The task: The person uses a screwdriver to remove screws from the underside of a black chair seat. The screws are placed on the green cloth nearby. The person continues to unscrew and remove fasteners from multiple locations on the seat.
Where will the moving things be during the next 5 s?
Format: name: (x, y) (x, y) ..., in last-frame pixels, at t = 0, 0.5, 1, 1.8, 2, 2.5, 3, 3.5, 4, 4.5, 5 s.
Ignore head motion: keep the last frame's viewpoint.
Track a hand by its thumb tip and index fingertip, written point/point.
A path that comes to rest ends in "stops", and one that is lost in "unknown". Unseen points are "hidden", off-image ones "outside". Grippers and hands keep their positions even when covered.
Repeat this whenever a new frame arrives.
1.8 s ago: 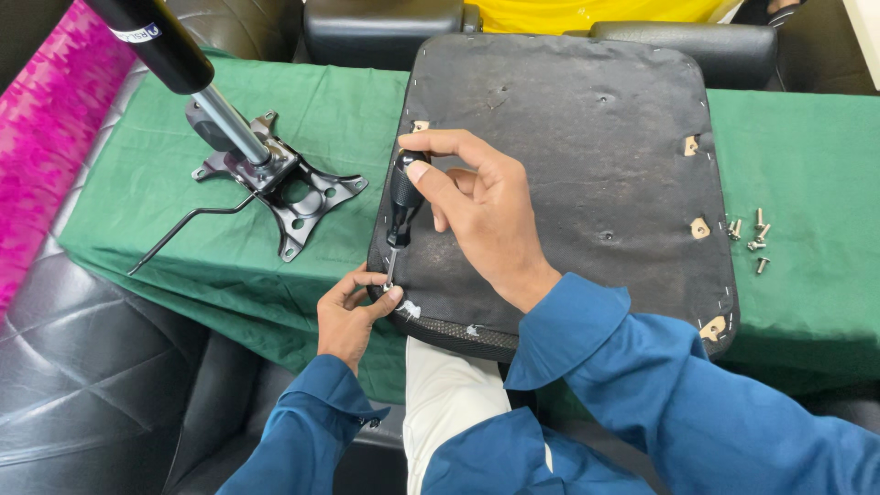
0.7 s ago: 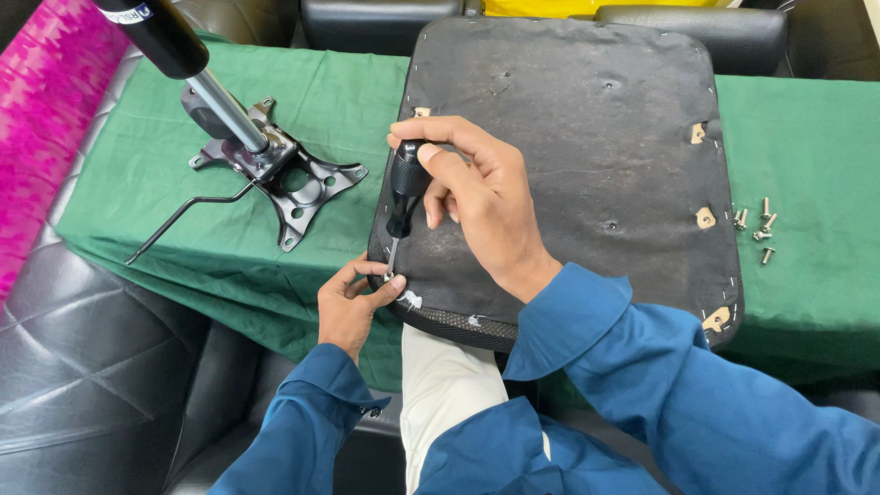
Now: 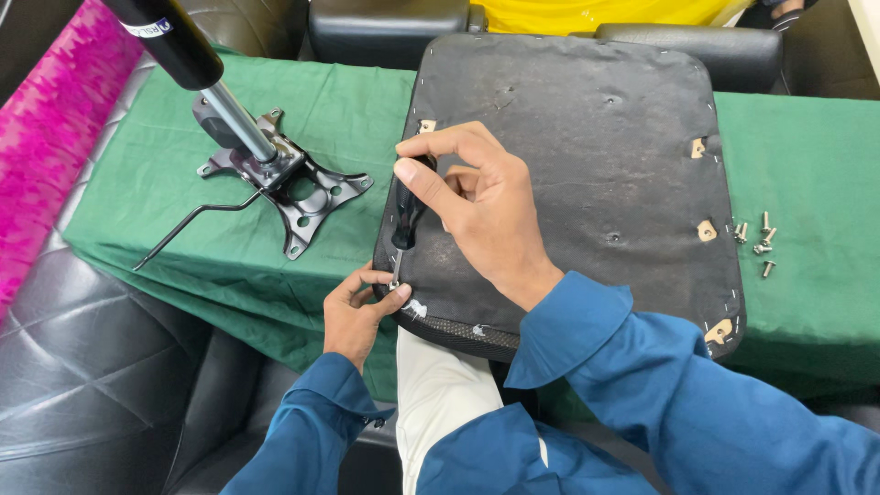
black-handled screwdriver: (407, 220) (405, 219) (405, 216) (534, 112) (551, 134) (532, 152) stops
left hand: (406, 293)/(395, 283) (406, 292)/(393, 281) (404, 289)/(392, 281) (402, 285)/(391, 278) (402, 285)/(391, 277) (402, 284)/(391, 277) (401, 293)/(390, 278) (400, 294)/(383, 279) (396, 294)/(367, 277) (399, 304)/(367, 259) (381, 301)/(369, 259)
right hand: (404, 168)/(400, 149) (404, 176)/(400, 149) (404, 172)/(399, 137) (581, 101)/(598, 86) (555, 159)/(569, 143) (511, 195)/(518, 182) (389, 282)/(398, 269) (377, 280)/(388, 274) (387, 281)/(379, 276) (384, 295)/(378, 280) (392, 287)/(379, 279)

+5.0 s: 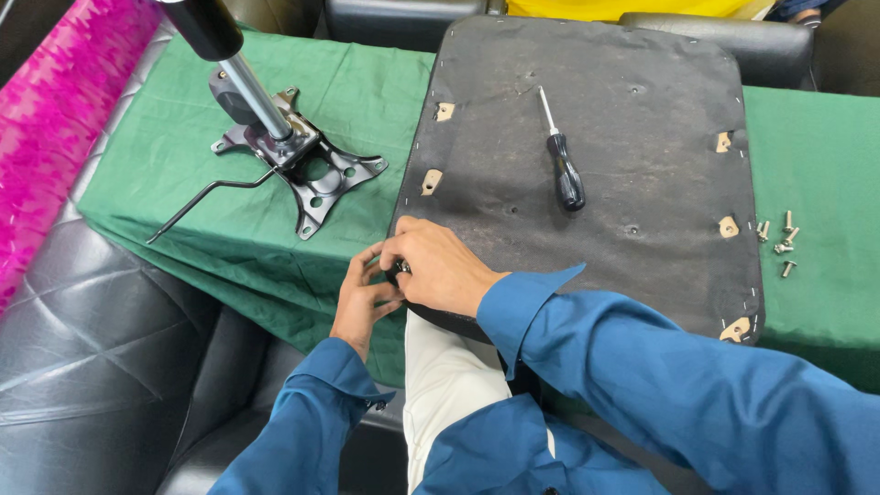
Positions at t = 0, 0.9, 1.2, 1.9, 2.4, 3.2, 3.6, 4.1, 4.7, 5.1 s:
left hand: (392, 292)/(381, 249) (383, 265)/(384, 252) stops
right hand: (405, 278)/(393, 269) (404, 277)/(397, 263) (408, 272)/(393, 264) (400, 273)/(392, 257) (402, 271)/(392, 258) (400, 274)/(391, 258) (398, 274)/(390, 257) stops

